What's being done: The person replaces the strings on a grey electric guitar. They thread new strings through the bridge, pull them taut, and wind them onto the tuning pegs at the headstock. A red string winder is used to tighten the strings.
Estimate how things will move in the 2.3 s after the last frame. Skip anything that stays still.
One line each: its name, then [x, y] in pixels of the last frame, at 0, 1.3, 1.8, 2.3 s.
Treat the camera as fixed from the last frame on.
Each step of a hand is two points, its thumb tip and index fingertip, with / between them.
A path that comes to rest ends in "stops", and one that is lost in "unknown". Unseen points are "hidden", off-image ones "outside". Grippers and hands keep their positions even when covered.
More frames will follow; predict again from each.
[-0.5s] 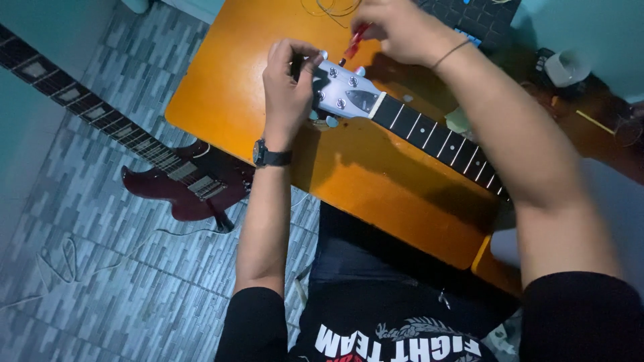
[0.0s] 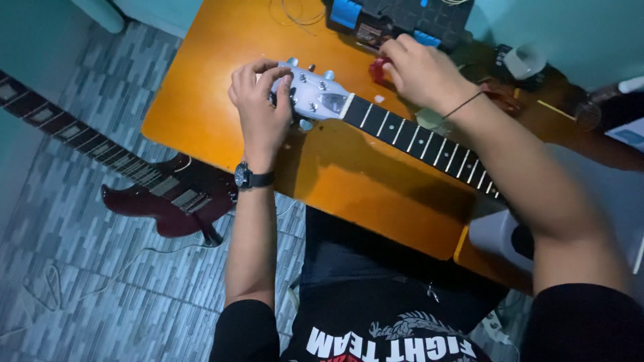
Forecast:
red string winder: [379, 69] [392, 83] stops
left hand: [286, 76]/[289, 72] [279, 116]/[280, 108] [287, 127]/[288, 117] [303, 117]/[296, 106]

